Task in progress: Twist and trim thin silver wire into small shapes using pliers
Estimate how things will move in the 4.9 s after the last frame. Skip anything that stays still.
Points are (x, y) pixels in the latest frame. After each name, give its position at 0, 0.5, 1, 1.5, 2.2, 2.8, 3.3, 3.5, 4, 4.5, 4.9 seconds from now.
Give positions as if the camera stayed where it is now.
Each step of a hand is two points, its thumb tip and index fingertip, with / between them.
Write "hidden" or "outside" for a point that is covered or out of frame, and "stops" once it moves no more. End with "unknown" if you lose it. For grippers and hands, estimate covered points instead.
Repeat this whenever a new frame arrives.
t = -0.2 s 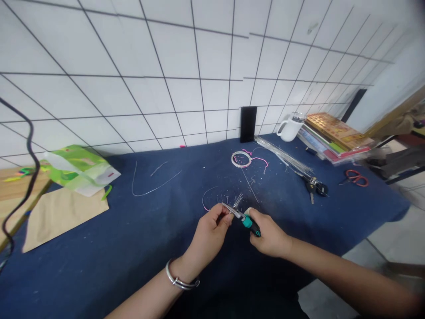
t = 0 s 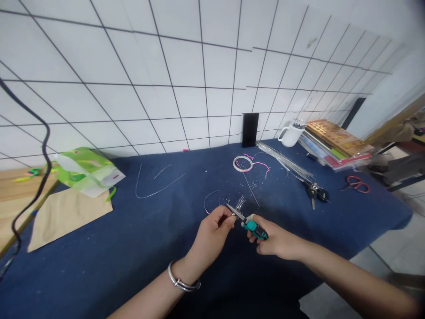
teal-handled needle-nose pliers: (248, 223) (251, 224) (247, 222) (249, 223) (253, 220) (250, 220) (258, 224) (259, 222) (259, 219) stops
bundle of thin silver wires: (238, 208) (229, 203) (234, 205) (235, 207) (239, 209) (235, 204) (229, 200) (229, 200) (229, 199) (229, 201) (232, 204)
left hand: (233, 217)/(233, 224) (227, 211)/(228, 218) (231, 215)/(232, 221) (232, 215)/(234, 222) (233, 219)/(235, 226) (232, 214)/(231, 220) (228, 209)/(226, 212) (229, 210)/(227, 212) (228, 210)/(226, 212) (230, 209)/(227, 214) (232, 212)/(230, 219)
right hand: (261, 251)/(250, 235) (263, 246)/(252, 231) (256, 241)/(249, 228) (251, 239)/(253, 231) (258, 231)/(256, 218) (252, 237)/(256, 226) (257, 240)/(256, 225) (260, 239)/(257, 221) (261, 237)/(256, 215) (262, 230)/(257, 208) (263, 228)/(258, 206)

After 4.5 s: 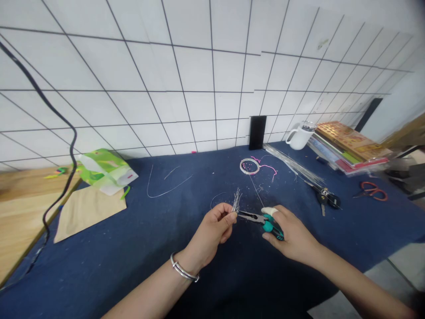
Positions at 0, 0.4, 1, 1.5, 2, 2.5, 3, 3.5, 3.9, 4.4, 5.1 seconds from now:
teal-handled needle-nose pliers: (265, 222) (265, 220) (263, 220) (257, 228) (259, 233) (258, 227) (256, 227) (266, 214) (264, 221) stops
bundle of thin silver wires: (236, 204) (238, 207) (240, 207) (244, 212) (247, 216) (247, 213) (246, 211) (241, 206) stops
left hand: (237, 212)/(233, 217) (238, 216)/(236, 222) (239, 216)/(238, 217) (243, 221)/(239, 221) (242, 227)/(240, 224) (243, 225)/(240, 222) (244, 222)/(241, 221) (242, 216)/(238, 216) (241, 214)/(237, 215) (239, 213)/(235, 215) (240, 213)/(239, 219)
right hand: (269, 235)/(264, 212) (270, 233)/(264, 210) (270, 228)/(264, 205) (262, 241)/(254, 213) (263, 248)/(253, 222) (260, 238)/(254, 212) (261, 236)/(255, 222) (263, 229)/(260, 212) (269, 236)/(264, 217) (271, 234)/(264, 216) (274, 230)/(265, 208)

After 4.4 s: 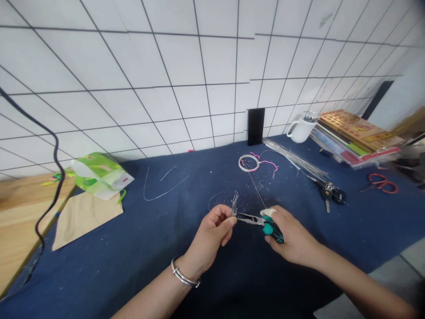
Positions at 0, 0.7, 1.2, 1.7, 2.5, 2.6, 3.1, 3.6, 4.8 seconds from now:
teal-handled needle-nose pliers: (265, 224) (266, 221) (257, 222) (253, 221) (253, 222) (252, 222) (252, 222) (251, 223) (251, 228)
bundle of thin silver wires: (234, 206) (235, 208) (237, 209) (238, 209) stops
left hand: (235, 216)/(231, 218) (236, 217)/(235, 223) (238, 221)/(233, 222) (239, 222)/(231, 222) (240, 223)/(232, 225) (239, 222)/(231, 223) (240, 226)/(231, 225) (241, 226)/(231, 227) (239, 225)/(233, 229)
right hand: (272, 236)/(263, 217) (275, 231)/(264, 209) (266, 233)/(257, 208) (261, 229)/(255, 204) (258, 227)/(254, 210) (257, 229)/(252, 208) (256, 227)/(251, 206) (256, 227)/(252, 214) (260, 243)/(255, 232)

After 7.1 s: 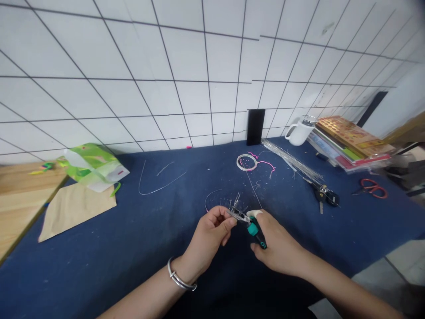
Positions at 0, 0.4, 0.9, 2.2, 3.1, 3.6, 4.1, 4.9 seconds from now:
teal-handled needle-nose pliers: (250, 225) (250, 226) (251, 230) (250, 236) (248, 231) (247, 231) (248, 237) (246, 223)
bundle of thin silver wires: (234, 206) (240, 208) (244, 211) (245, 220) (237, 214) (238, 216) (242, 224) (205, 189)
left hand: (236, 217)/(232, 219) (238, 221)/(234, 223) (241, 224)/(236, 227) (239, 231)/(235, 235) (236, 227)/(233, 230) (236, 228)/(232, 229) (238, 236)/(235, 235) (205, 201)/(205, 198)
right hand: (257, 245)/(248, 219) (256, 245)/(247, 217) (257, 245)/(254, 233) (257, 248)/(252, 237) (254, 259)/(245, 241) (251, 249)/(248, 238) (255, 253)/(249, 240) (253, 249)/(243, 227)

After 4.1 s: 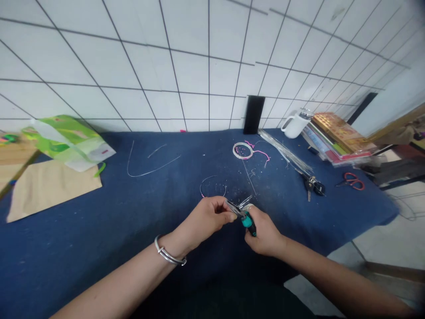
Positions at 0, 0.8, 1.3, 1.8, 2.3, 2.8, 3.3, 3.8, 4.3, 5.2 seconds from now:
teal-handled needle-nose pliers: (244, 219) (244, 205) (241, 204) (242, 204) (241, 204) (242, 203) (245, 204) (242, 204) (245, 204) (245, 208)
bundle of thin silver wires: (242, 205) (207, 173) (194, 175) (191, 172) (172, 156) (174, 148) (190, 166) (176, 174) (163, 177) (163, 177)
left hand: (237, 216)/(234, 215) (204, 182)/(203, 180) (188, 178)/(189, 179) (185, 174)/(186, 175) (171, 161)/(173, 165) (172, 153)/(178, 155) (186, 175)/(191, 171) (173, 178)/(176, 175) (176, 188)/(178, 190) (175, 187)/(176, 191)
right hand: (251, 232)/(245, 221) (250, 229)/(241, 209) (246, 222)/(236, 197) (246, 222)/(237, 199) (246, 221)/(236, 199) (245, 220)/(237, 198) (248, 220)/(241, 200) (247, 220)/(237, 196) stops

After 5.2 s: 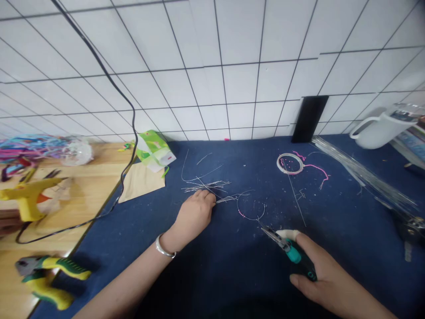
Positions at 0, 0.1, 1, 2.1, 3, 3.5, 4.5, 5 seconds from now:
teal-handled needle-nose pliers: (290, 251) (291, 251) (292, 249) (330, 239) (295, 215) (301, 214) (317, 238) (323, 235)
few thin silver wire strands: (224, 198) (225, 198) (214, 212) (285, 239) (280, 227) (282, 230) (277, 221) (287, 248)
left hand: (214, 202)/(215, 205) (213, 203)/(214, 206) (220, 219)/(225, 222) (278, 254)/(284, 258) (285, 245)/(288, 256) (277, 234)/(279, 240) (271, 234)/(273, 238) (270, 249)/(274, 254)
right hand: (295, 273)/(281, 232) (296, 274)/(282, 233) (295, 274)/(284, 233) (315, 255)/(316, 235) (281, 230)/(282, 223) (284, 225)/(286, 218) (305, 255)/(304, 234) (310, 252)/(309, 230)

